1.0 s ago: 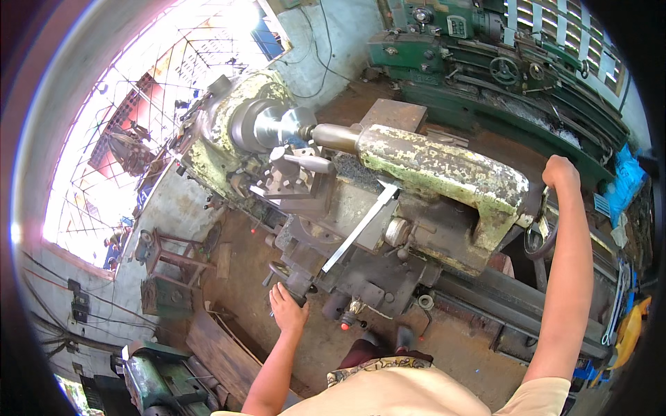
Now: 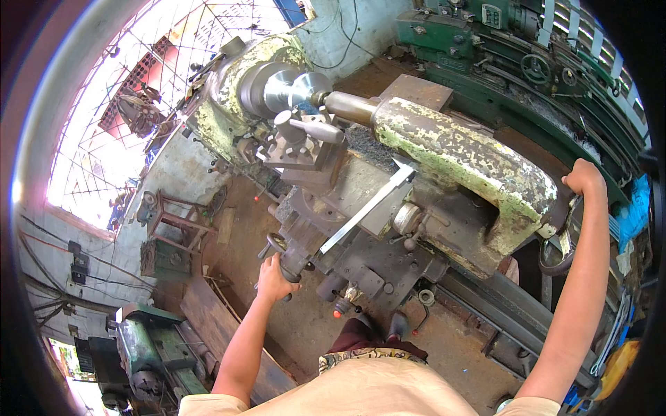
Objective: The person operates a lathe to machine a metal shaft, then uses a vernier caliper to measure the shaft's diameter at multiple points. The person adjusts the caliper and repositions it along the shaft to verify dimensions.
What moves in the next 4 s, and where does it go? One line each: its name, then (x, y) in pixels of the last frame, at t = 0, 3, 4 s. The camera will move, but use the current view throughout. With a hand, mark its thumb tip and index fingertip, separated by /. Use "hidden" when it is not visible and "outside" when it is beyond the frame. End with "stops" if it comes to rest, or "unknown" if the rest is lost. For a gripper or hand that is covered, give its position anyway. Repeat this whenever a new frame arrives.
left hand: (298, 286)/(276, 254) (312, 276)/(287, 252) (304, 282)/(285, 258)
right hand: (565, 180)/(578, 178) (577, 167)/(583, 156) (567, 179)/(579, 170)

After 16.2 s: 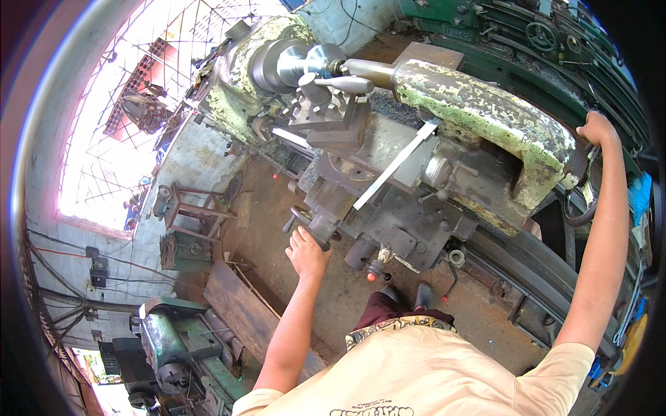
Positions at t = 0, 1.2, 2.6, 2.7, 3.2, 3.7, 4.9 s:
gray cross-slide handwheel with round dial: (317, 237) (324, 242) (321, 250) stops
left hand: (330, 252)/(299, 229) (334, 255)/(310, 232) (318, 251)/(325, 242) (317, 252)/(322, 241) (317, 257)/(311, 238) (322, 258)/(307, 236) (324, 259)/(301, 233)
right hand: (580, 131)/(591, 124) (544, 262)/(537, 266) (379, 283)/(391, 282) (379, 283)/(390, 281) (373, 286)/(389, 286) unknown

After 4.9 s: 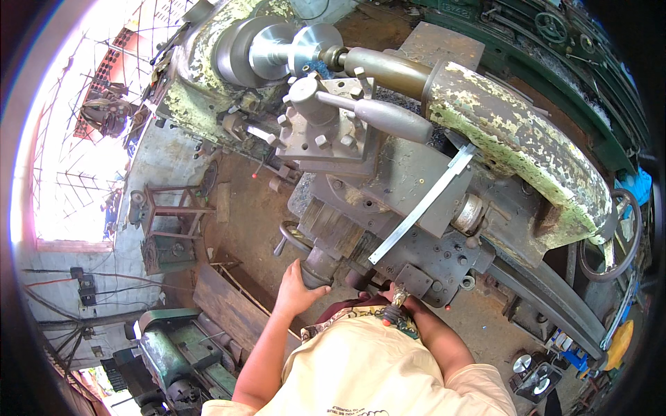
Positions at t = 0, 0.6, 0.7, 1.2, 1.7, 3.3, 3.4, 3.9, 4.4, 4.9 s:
left hand: (327, 289)/(296, 259) (309, 282)/(315, 262) (308, 282)/(315, 262) (316, 287)/(309, 261) (315, 288)/(308, 260) (308, 282)/(311, 264) (307, 281)/(312, 264) (313, 284)/(312, 264) (311, 286)/(309, 264) (306, 285)/(313, 266)

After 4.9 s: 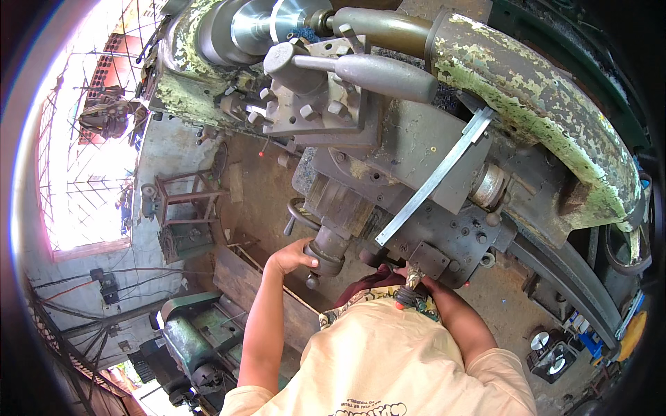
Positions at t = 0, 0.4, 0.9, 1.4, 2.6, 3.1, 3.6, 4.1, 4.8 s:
left hand: (317, 265)/(325, 244) (317, 266)/(325, 243) (317, 267)/(325, 244) (319, 268)/(324, 243) (325, 275)/(316, 247) (328, 274)/(314, 246) (330, 274)/(312, 244) stops

